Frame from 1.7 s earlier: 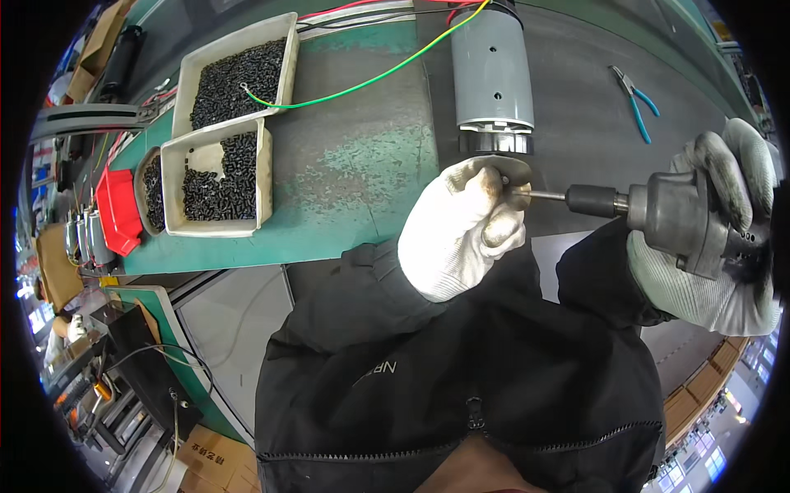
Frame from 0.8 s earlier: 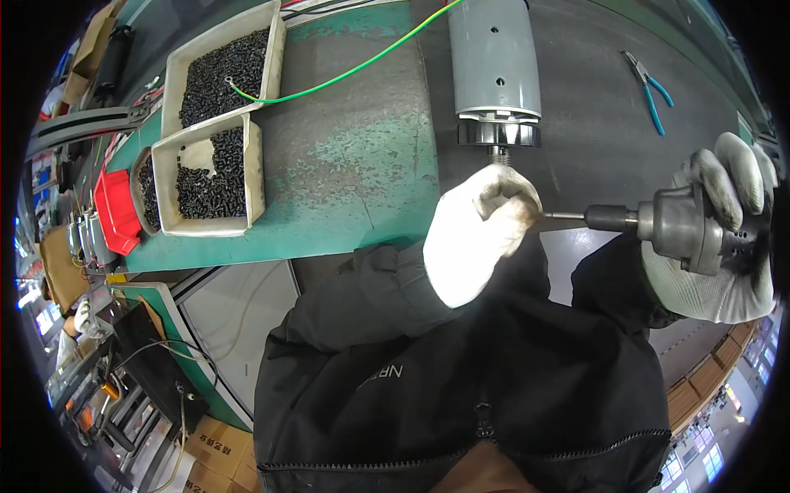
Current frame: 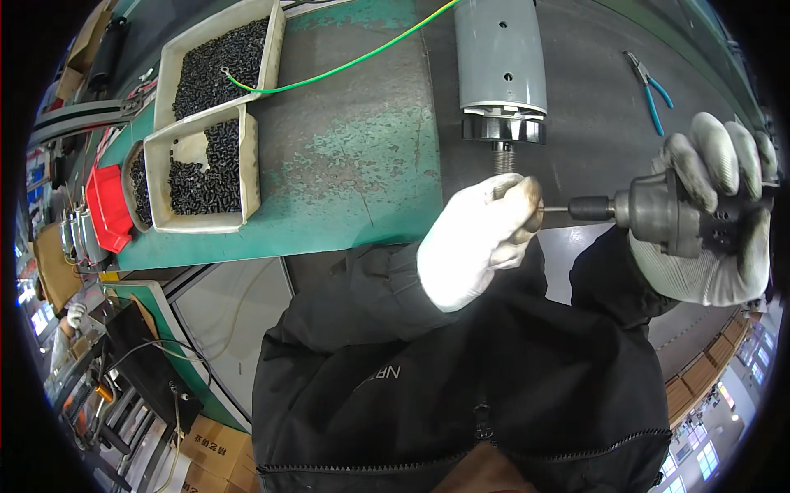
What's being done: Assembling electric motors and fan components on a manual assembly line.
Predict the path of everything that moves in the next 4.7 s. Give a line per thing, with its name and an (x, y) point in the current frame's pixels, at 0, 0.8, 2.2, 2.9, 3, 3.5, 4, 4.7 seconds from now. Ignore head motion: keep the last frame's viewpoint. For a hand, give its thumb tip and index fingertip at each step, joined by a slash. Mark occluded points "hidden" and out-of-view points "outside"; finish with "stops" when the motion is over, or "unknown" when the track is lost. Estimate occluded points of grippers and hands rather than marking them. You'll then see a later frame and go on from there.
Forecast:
pneumatic screwdriver: (667, 213) (648, 161) (683, 150) (689, 158) (689, 172) (696, 235) (690, 228) (675, 218)
left hand: (528, 202)/(531, 218) (498, 155)/(525, 168) (339, 200)/(339, 186) (186, 127)/(175, 130) (174, 156)/(167, 151) (497, 203)/(515, 195) (523, 211)/(524, 198) (527, 202)/(538, 220)
right hand: (760, 237)/(762, 171) (711, 165)/(729, 109) (714, 132)/(709, 112) (707, 138)/(707, 114) (708, 152)/(709, 121) unknown

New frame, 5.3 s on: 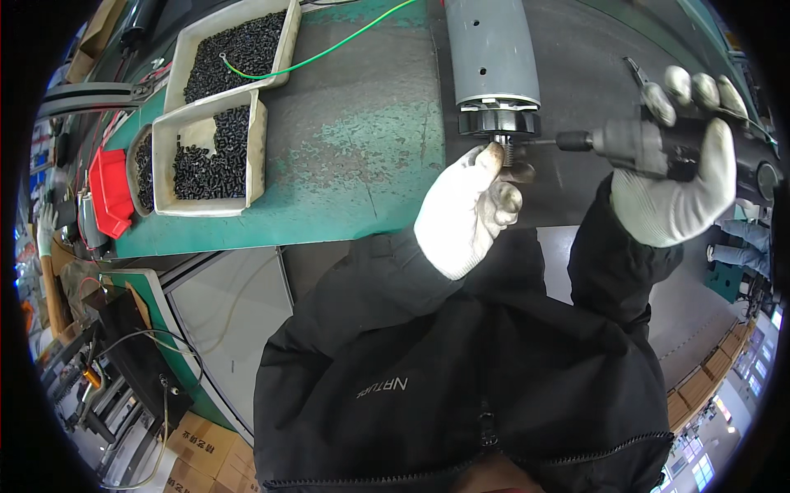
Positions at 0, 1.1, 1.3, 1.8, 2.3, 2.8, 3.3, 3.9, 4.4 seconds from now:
pneumatic screwdriver: (660, 148) (637, 137) (646, 129) (710, 147) (717, 179) (715, 168) (711, 156) (722, 122) (722, 122)
left hand: (482, 144)/(515, 152) (495, 145)/(515, 159) (497, 147)/(518, 157) (481, 145)/(518, 160) (502, 152)/(507, 163) (502, 154)/(510, 160) (471, 147)/(525, 162) (522, 166)/(503, 164) (506, 182)/(495, 167)
right hand: (717, 141)/(723, 96) (658, 105)/(671, 63) (667, 99)/(673, 52) unknown

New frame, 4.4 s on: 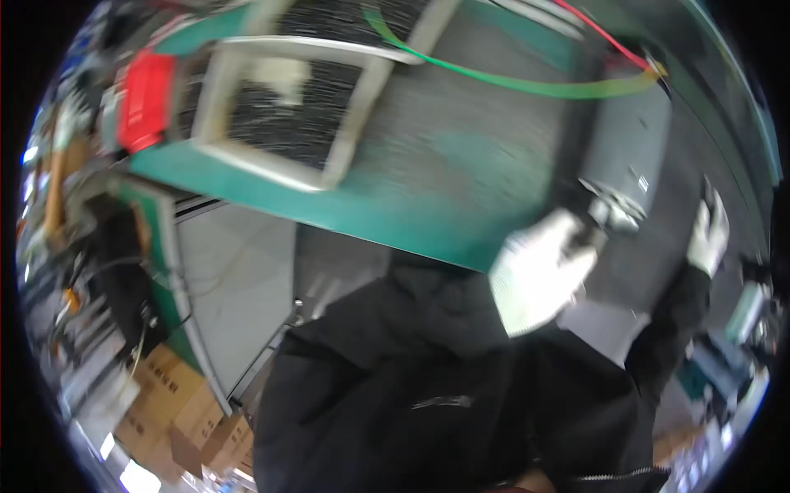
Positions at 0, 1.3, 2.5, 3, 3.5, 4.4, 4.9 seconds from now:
blue-handled circlip pliers: (707, 195) (724, 203) (721, 199) (719, 198) (705, 243) (700, 276) (735, 185)
left hand: (589, 261)/(582, 240) (235, 59)/(230, 54) (194, 74)/(191, 66) (190, 72)/(195, 59) (497, 131)/(480, 68) (654, 222)/(677, 174) (703, 79)/(691, 65)
right hand: (704, 202)/(715, 189) (714, 209)/(710, 195) (711, 204)/(707, 189) (709, 203)/(706, 188) (698, 237)/(717, 197) (701, 284)/(729, 223) (715, 189)/(727, 157)

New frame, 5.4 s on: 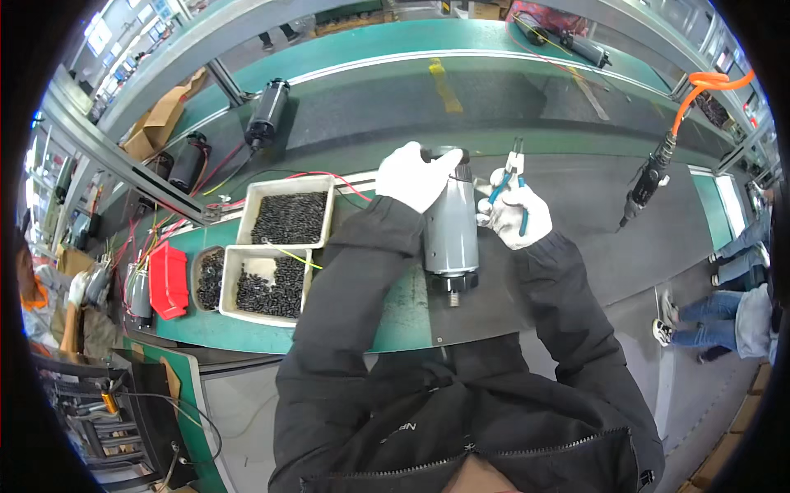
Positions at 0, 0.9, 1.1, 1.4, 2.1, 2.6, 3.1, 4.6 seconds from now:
blue-handled circlip pliers: (513, 176) (530, 277) (537, 260) (562, 207) stops
gray electric motor with wires: (451, 222) (475, 290) (481, 297) (485, 312) (506, 260) (469, 344) (471, 357) (529, 86)
left hand: (456, 158)/(422, 154) (489, 351)/(477, 267) (488, 356)/(470, 275) (490, 357)/(467, 289) (519, 286)/(513, 224) (476, 374)/(455, 326) (469, 405)/(438, 341) (369, 345)/(369, 326)
right hand: (508, 200)/(498, 183) (585, 258)/(530, 217) (563, 235)/(515, 200) (567, 211)/(567, 183) (462, 314)/(475, 258) (454, 359)/(435, 300) (480, 325)/(434, 300) (538, 82)/(552, 81)

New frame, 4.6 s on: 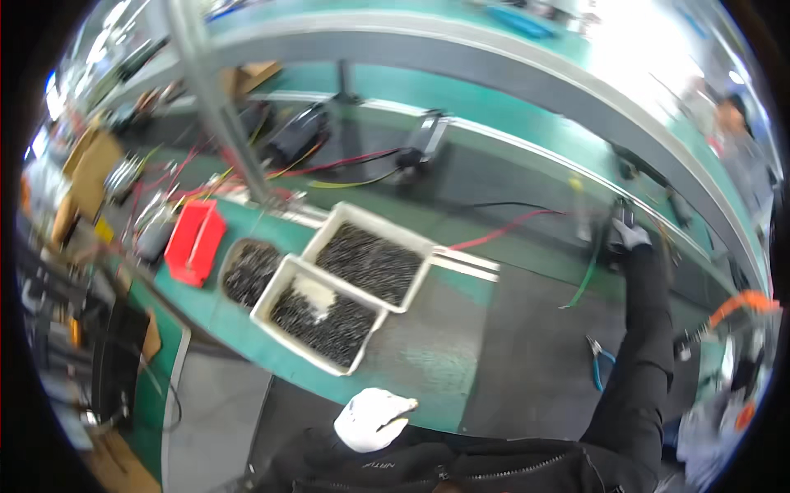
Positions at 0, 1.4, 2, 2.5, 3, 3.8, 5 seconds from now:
pneumatic screwdriver: (686, 341) (686, 341) (686, 341) (686, 341) (677, 359) (574, 404) (554, 367)
gray electric motor with wires: (622, 226) (645, 251) stops
gray electric motor with wires: (423, 142) (472, 147) (491, 278) (494, 311) (494, 311) (494, 311) (486, 318)
left hand: (402, 416)/(411, 400) (404, 390)/(401, 373) (385, 397)/(388, 381) (352, 238)/(356, 218) (432, 312)/(438, 321) (486, 393)/(492, 392) (464, 367)/(481, 373)
right hand: (626, 220)/(634, 221) (467, 168)/(464, 174) (502, 331)/(489, 339) (599, 376)/(596, 365) (669, 359)/(672, 336) (612, 412)/(634, 375) (572, 359)/(596, 328)

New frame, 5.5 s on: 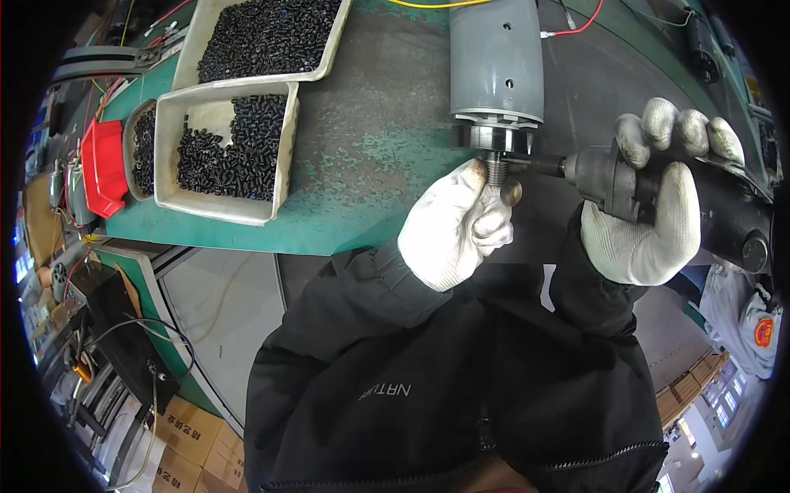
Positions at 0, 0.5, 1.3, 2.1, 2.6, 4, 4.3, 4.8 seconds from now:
pneumatic screwdriver: (642, 191) (649, 167) (690, 201) (712, 294) (692, 293) (638, 211) (643, 209) (727, 183)
gray electric motor with wires: (496, 65) (486, 58) (500, 55) (500, 55) (500, 55) (511, 63) (509, 57) (503, 48)
left hand: (471, 159)/(506, 168) (484, 166)/(501, 174) (207, 119)/(201, 113) (473, 259)/(502, 222) (511, 235)/(528, 227) (509, 175)/(516, 183) (511, 173)/(516, 183) (499, 187)/(504, 185)
right hand: (669, 181)/(728, 149) (700, 163)/(717, 114) (717, 190)/(724, 166) unknown

